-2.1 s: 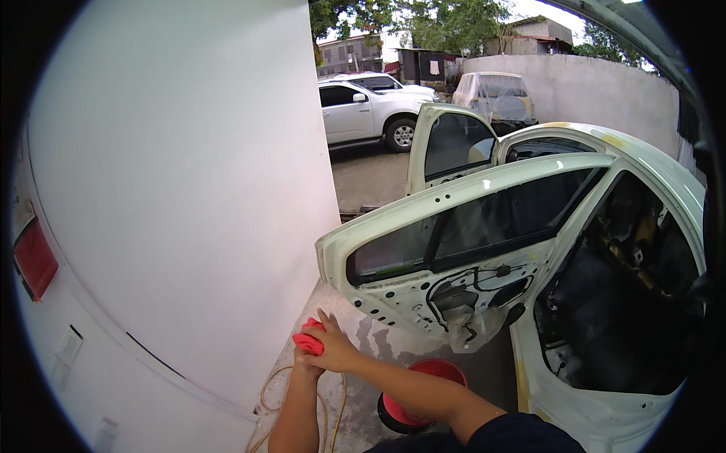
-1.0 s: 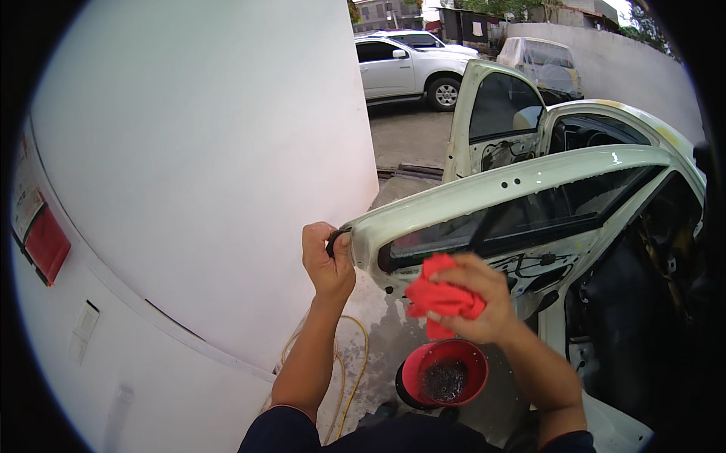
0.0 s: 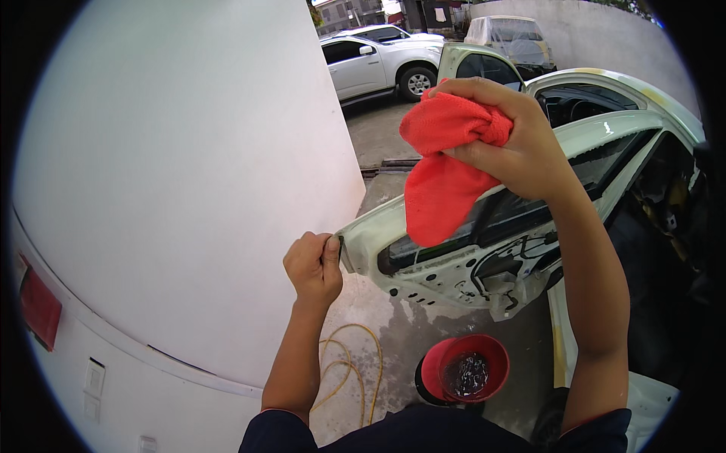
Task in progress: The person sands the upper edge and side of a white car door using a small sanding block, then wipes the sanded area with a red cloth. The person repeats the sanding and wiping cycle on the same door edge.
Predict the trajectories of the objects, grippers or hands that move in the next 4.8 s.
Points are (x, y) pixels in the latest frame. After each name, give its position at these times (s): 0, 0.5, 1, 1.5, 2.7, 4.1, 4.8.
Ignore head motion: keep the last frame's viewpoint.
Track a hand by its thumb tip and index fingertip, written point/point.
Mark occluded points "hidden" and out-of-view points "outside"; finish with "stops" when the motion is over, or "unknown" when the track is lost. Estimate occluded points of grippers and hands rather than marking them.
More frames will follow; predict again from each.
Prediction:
red cloth: (447, 156) (438, 149) (441, 152) (430, 179) (567, 232) (484, 352) (487, 339)
small black sanding block: (339, 245) (333, 235) (338, 224) (337, 231) (347, 220) (313, 258) (344, 246)
left hand: (337, 230)/(334, 241) (334, 218)/(329, 231) (339, 218)/(334, 227) (340, 226)/(338, 231) (346, 220)/(341, 224) (312, 256)/(322, 257) (343, 241)/(348, 243)
right hand: (457, 150)/(440, 94) (444, 140)/(429, 97) (449, 150)/(430, 97) (441, 202)/(404, 161) (567, 251)/(570, 226) (480, 350)/(484, 340) (477, 350)/(481, 333)

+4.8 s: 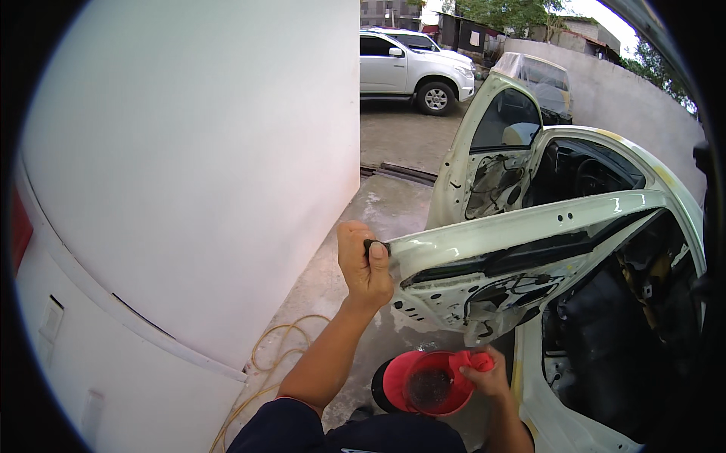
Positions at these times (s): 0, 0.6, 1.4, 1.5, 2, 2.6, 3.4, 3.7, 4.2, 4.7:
red cloth: (471, 362) (512, 142) (488, 143) (488, 143) (489, 144) (487, 148) (487, 147) stops
small black sanding block: (374, 247) (374, 225) (355, 216) (353, 222) (351, 223) (354, 231) (351, 227) (329, 249) (350, 247) (353, 230)
left hand: (378, 242)/(377, 245) (370, 226)/(373, 227) (355, 207)/(365, 212) (357, 208)/(367, 213) (356, 213)/(363, 214) (355, 222)/(357, 212) (358, 225)/(358, 226) (330, 245)/(335, 243) (353, 236)/(358, 236) (360, 220)/(366, 223)
right hand: (460, 371)/(467, 355) (499, 151)/(499, 125) (487, 154)/(489, 127) (487, 155)/(488, 128) (486, 156)/(490, 132) (490, 161)/(491, 137) (486, 160)/(490, 135) (489, 159)/(490, 130) stops

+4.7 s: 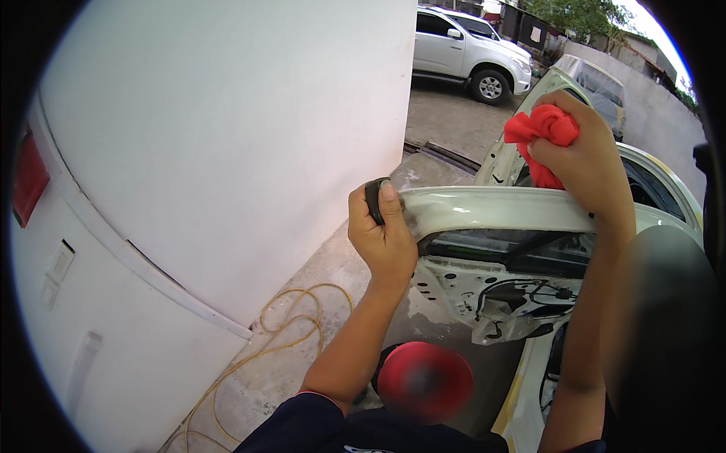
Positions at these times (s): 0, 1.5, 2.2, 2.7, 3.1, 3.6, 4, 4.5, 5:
red cloth: (541, 134) (519, 122) (523, 125) (532, 130) (538, 131) (538, 132) (538, 129) (532, 130) (385, 212)
small black sanding block: (375, 198) (379, 202) (376, 198) (381, 206) (388, 201) (389, 200) (409, 195) (390, 196) (387, 199)
left hand: (385, 189)/(391, 193) (363, 181)/(387, 184) (356, 180)/(382, 179) (387, 196)/(380, 198) (400, 193)/(399, 187) (406, 192)/(395, 195) (413, 186)/(409, 185) (395, 187)/(399, 182) (393, 198)/(391, 203)
right hand: (537, 146)/(542, 115) (523, 144)/(526, 110) (526, 144)/(530, 113) (527, 145)/(534, 116) (536, 146)/(541, 118) (538, 150)/(542, 120) (537, 149)/(543, 119) (535, 150)/(538, 115) (409, 203)/(391, 182)

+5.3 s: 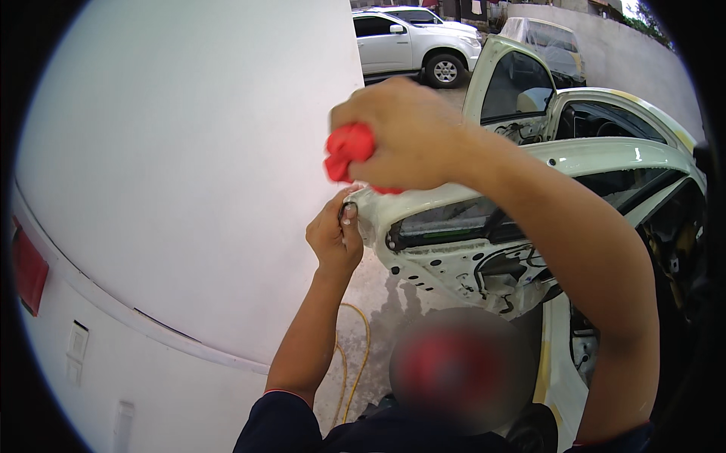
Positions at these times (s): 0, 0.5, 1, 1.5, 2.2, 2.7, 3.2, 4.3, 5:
red cloth: (349, 149) (472, 99) (471, 99) (472, 100) (473, 100) (364, 197) (464, 225) (444, 361) (444, 361)
small black sanding block: (346, 208) (345, 204) (337, 204) (336, 204) (348, 201) (355, 204) (362, 207) (439, 359) (453, 363)
left hand: (352, 202)/(354, 194) (354, 188)/(359, 178) (349, 195)/(356, 190) (354, 190)/(363, 180) (357, 195)/(363, 176) (366, 201)/(367, 185) (362, 202)/(360, 176) (432, 351)/(429, 358) (265, 276)/(263, 269)
right hand: (366, 163)/(358, 140) (479, 111)/(470, 83) (475, 113)/(473, 83) (476, 117)/(469, 89) (477, 113)/(467, 83) (377, 206)/(365, 185) (462, 241)/(467, 206) (445, 359)/(442, 356) (443, 368)/(443, 367)

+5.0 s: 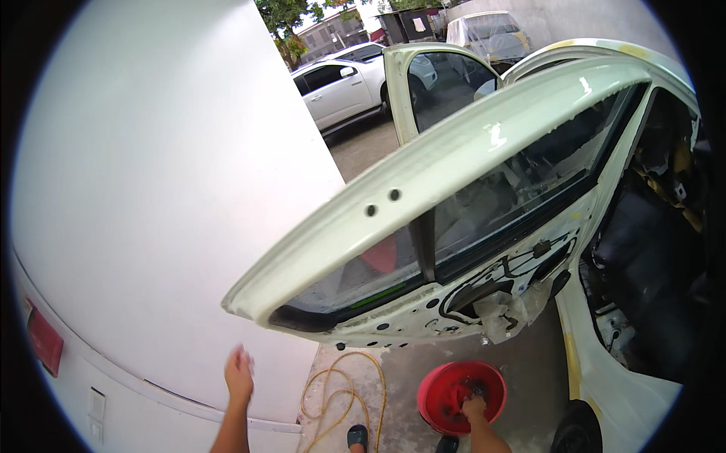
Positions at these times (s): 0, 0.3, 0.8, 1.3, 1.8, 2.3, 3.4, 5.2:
small black sanding block: (471, 393) (441, 373) (332, 369) (243, 318) (277, 345) (255, 320) (250, 319) (243, 315)
left hand: (244, 357)/(243, 350) (286, 120)/(314, 57) (511, 149)/(464, 47) (510, 150)/(474, 50) (525, 143)/(493, 56) (515, 148)/(486, 59) (531, 145)/(508, 59) (535, 187)/(539, 72)
right hand: (461, 401)/(462, 400) (431, 373)/(434, 368) (313, 367)/(327, 353) (250, 317)/(239, 306) (270, 344)/(273, 334) (264, 322)/(242, 315) (256, 314)/(245, 306) (250, 314)/(244, 306)

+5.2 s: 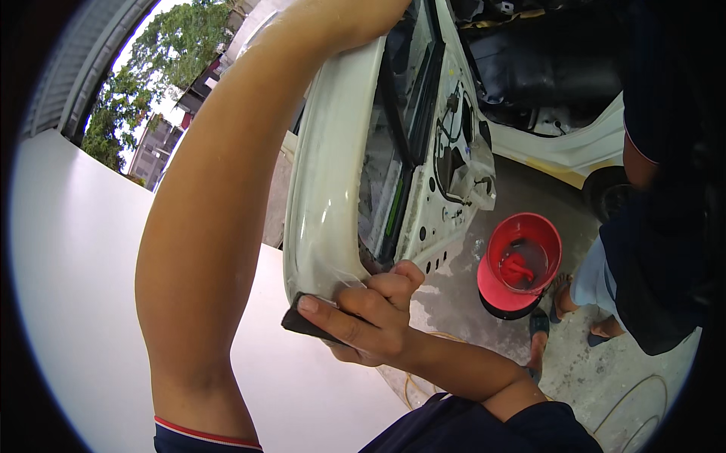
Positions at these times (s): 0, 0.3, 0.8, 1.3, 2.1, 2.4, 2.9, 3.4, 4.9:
small black sanding block: (311, 320) (317, 309) (318, 301) (316, 294) (320, 298) (317, 304) (322, 299) (348, 314) (305, 297)
left hand: outside outside outside (403, 24)/outside (411, 20)/outside (410, 20)/outside (408, 18)/(361, 4) (414, 24)/(376, 6) (414, 13)/outside
right hand: (314, 319)/(304, 300) (315, 308)/(302, 289) (309, 297)/(298, 283) (314, 294)/(299, 285) (313, 295)/(301, 289) (308, 299)/(293, 295) (308, 293)/(295, 287) (343, 320)/(337, 294) (297, 298)/(301, 268)

